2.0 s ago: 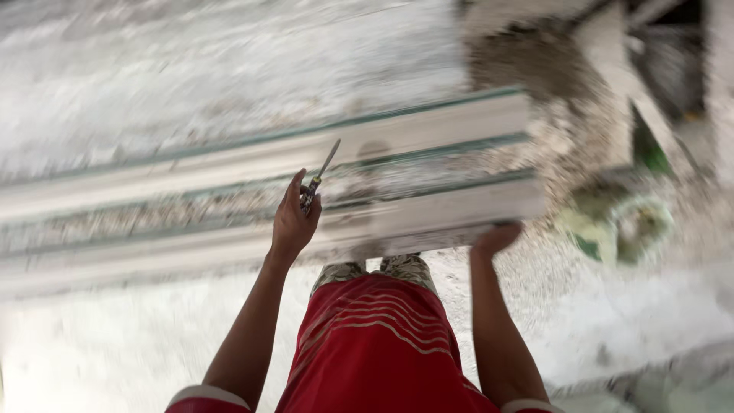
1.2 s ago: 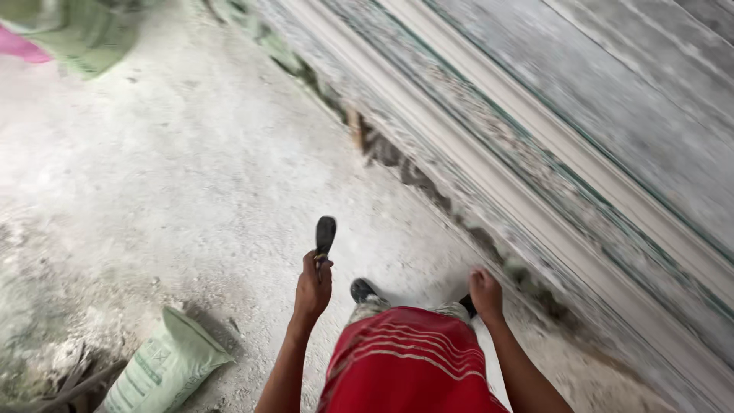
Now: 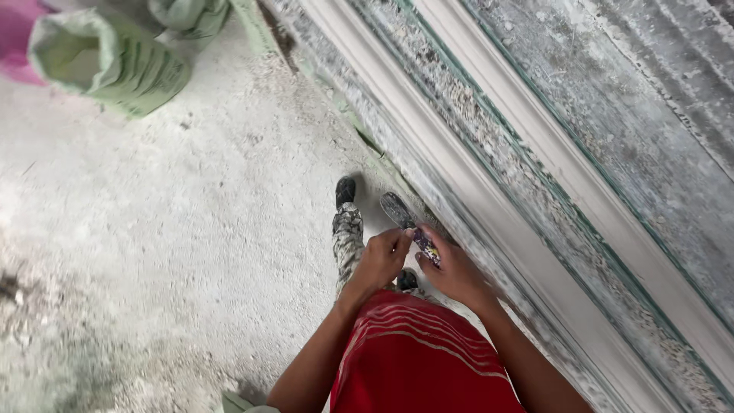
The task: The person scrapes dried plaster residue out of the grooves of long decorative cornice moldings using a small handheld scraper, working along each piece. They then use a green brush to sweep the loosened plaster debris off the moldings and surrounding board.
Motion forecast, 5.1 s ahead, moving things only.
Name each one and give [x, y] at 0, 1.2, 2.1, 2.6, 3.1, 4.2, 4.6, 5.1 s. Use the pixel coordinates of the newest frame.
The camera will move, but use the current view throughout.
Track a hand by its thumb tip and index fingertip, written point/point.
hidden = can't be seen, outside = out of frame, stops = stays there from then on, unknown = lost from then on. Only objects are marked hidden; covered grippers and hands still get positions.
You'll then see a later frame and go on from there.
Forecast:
metal scraper with purple and yellow handle: [413, 229] [399, 168] [348, 107] [338, 116] [341, 76] [376, 108] [389, 118] [394, 135]
left hand: [410, 232]/[404, 246] [382, 172]/[385, 155] [336, 111]/[328, 92] [333, 117]/[339, 110] [330, 71]/[345, 78] [368, 110]/[383, 114] [382, 118]/[399, 126] [384, 128]/[403, 139]
right hand: [421, 261]/[425, 229] [397, 180]/[404, 164] [344, 124]/[358, 111] [366, 202]/[373, 201] [463, 312]/[494, 341] [473, 264]/[504, 304] [474, 267]/[507, 309] [472, 271]/[508, 313]

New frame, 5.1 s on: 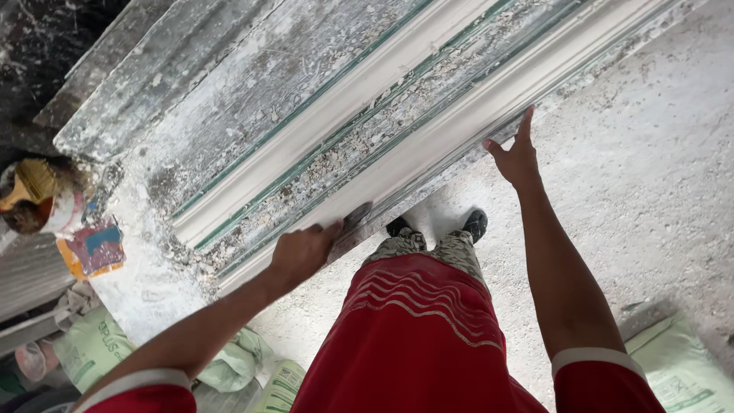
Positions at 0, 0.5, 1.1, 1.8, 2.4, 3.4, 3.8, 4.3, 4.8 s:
metal scraper with purple and yellow handle: [342, 227] [384, 197] [408, 179] [431, 164] [401, 201] [558, 79] [571, 72] [536, 94] [471, 144]
left hand: [335, 238]/[345, 218] [371, 216]/[384, 192] [399, 194]/[412, 169] [422, 182]/[436, 158] [385, 220]/[398, 192] [545, 92]/[549, 73] [556, 92]/[559, 72] [526, 115]/[538, 85] [461, 158]/[465, 135]
right hand: [484, 142]/[535, 104] [484, 138]/[536, 101] [479, 140]/[531, 104] [481, 140]/[532, 104] [482, 141]/[532, 105] [560, 154]/[548, 153] [578, 152]/[570, 155] [551, 146]/[545, 149] [530, 133]/[560, 108]

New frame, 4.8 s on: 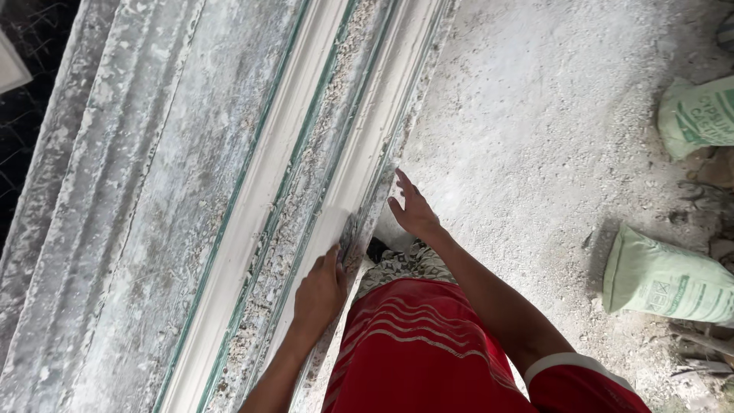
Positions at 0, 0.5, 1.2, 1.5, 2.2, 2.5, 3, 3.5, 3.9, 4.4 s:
metal scraper with purple and yellow handle: [341, 251] [368, 187] [372, 158] [349, 215] [379, 140] [381, 131] [384, 129] [392, 124] [368, 176] [375, 157]
left hand: [339, 269]/[333, 246] [366, 198]/[361, 182] [384, 176]/[368, 160] [346, 227]/[340, 211] [381, 151]/[376, 148] [379, 140]/[372, 147] [382, 118]/[369, 141] [391, 122]/[377, 138] [365, 196]/[359, 179] [375, 173]/[370, 157]
right hand: [390, 199]/[398, 168] [383, 196]/[391, 161] [375, 199]/[388, 162] [375, 205]/[384, 169] [378, 204]/[385, 169] [399, 181]/[396, 174] [422, 118]/[427, 84] [402, 129]/[412, 89] [400, 130]/[418, 85] [400, 127]/[418, 77]

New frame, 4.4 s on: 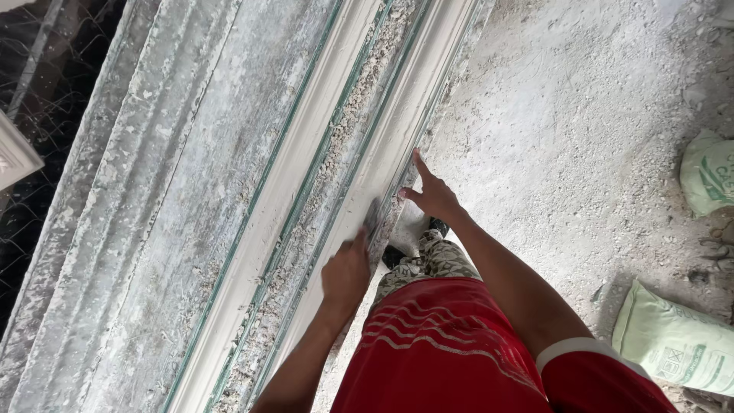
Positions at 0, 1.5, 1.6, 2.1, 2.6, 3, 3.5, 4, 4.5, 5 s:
metal scraper with purple and yellow handle: [367, 229] [415, 108] [402, 128] [425, 82] [441, 48] outside outside outside outside outside
left hand: [365, 247]/[363, 228] [408, 126]/[404, 116] [396, 148]/[391, 137] [412, 112]/[409, 99] [434, 76]/[428, 68] [456, 29]/[454, 11] [465, 15]/outside [468, 10]/[460, 3] [462, 16]/[457, 2] outside
right hand: [397, 194]/[417, 146] [445, 78]/[460, 38] [442, 71]/[453, 32] [444, 87]/[448, 52] [456, 87]/[455, 64] [482, 27]/outside outside outside outside outside

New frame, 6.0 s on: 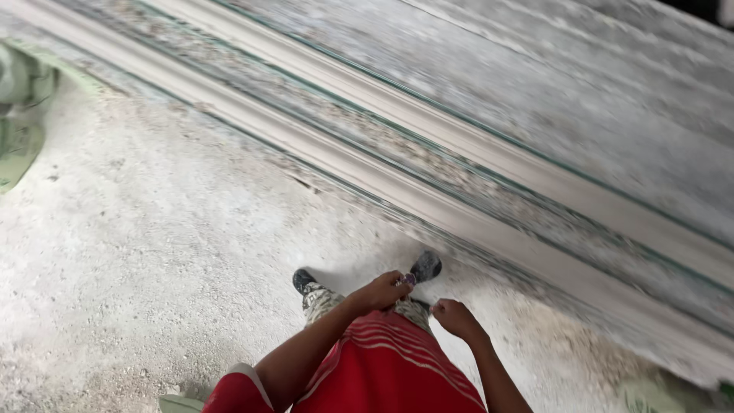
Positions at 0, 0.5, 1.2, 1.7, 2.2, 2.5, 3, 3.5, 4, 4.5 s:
metal scraper with purple and yellow handle: [413, 276] [219, 210] [75, 89] outside outside stops
green hand brush: hidden hidden hidden outside outside [103, 9] [152, 50] [105, 32] outside outside
left hand: [409, 283]/[404, 290] [230, 229]/[227, 218] [96, 104]/[99, 111] outside outside outside/[95, 10] [137, 59]/[151, 64] [116, 37]/[130, 10] outside outside
right hand: [429, 306]/[435, 313] [283, 222]/[287, 222] [146, 53]/[156, 61] outside outside outside [156, 60]/[178, 65] [192, 83]/[212, 83] [205, 83]/[219, 71] [234, 37]/[249, 31]

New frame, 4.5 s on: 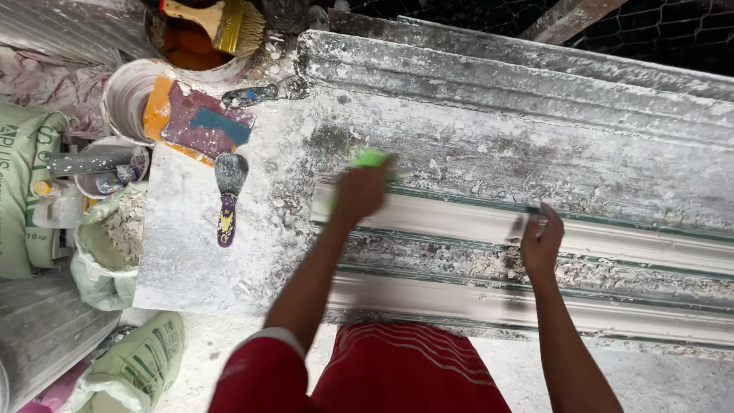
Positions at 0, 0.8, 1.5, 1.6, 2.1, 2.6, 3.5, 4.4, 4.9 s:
green hand brush: [365, 174] [454, 142] [451, 148] [367, 174] [432, 155] [481, 208] [518, 280] [368, 297] [553, 357]
left hand: [379, 173]/[390, 153] [449, 146]/[442, 125] [447, 141]/[436, 118] [377, 147]/[359, 122] [439, 157]/[419, 135] [480, 222]/[461, 192] [498, 274]/[482, 250] [365, 321]/[334, 293] [539, 366]/[529, 331]
right hand: [535, 219]/[545, 205] [561, 208]/[571, 195] [629, 218]/[643, 205] [624, 217]/[633, 202] [644, 226]/[633, 209] [577, 231]/[569, 211] [543, 274]/[538, 253] [578, 355]/[576, 343] [607, 341]/[586, 327]

